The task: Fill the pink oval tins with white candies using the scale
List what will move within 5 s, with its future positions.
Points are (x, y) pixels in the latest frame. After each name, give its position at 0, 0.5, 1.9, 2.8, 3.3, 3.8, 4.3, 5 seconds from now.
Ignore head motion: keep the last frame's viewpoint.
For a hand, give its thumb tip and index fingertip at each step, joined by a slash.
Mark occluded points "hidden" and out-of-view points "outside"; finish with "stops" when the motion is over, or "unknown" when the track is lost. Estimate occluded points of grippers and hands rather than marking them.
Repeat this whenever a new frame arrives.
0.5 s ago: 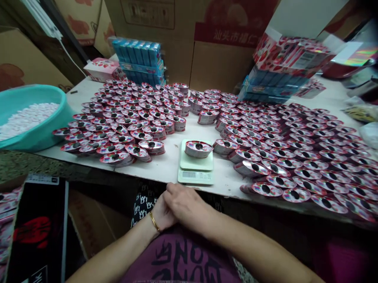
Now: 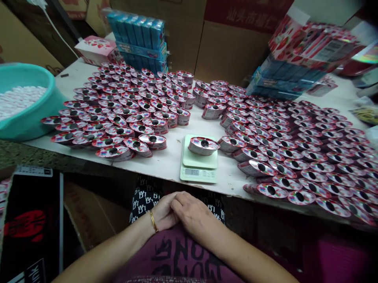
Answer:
pink oval tin: (204, 145) (199, 145) (170, 132) (167, 136) stops
pink oval tin: (231, 144) (231, 144) (231, 144) (223, 136) (204, 150) (204, 150) (204, 150) (197, 159)
handful of white candies: hidden (178, 204) (150, 207) (165, 198) (158, 194) (159, 195) (165, 198) hidden
left hand: (184, 195)/(187, 199) (185, 192)/(188, 198) (157, 195)/(160, 192) (169, 188)/(176, 184) (162, 187)/(168, 180) (161, 188)/(167, 181) (171, 194)/(176, 183) (174, 173)/(180, 169)
right hand: (179, 213)/(174, 213) (207, 152)/(200, 151) (173, 136)/(170, 126) (230, 143)/(224, 142) (239, 148)/(234, 143) (222, 148)/(219, 140) (189, 183)/(181, 171) (207, 146)/(199, 144)

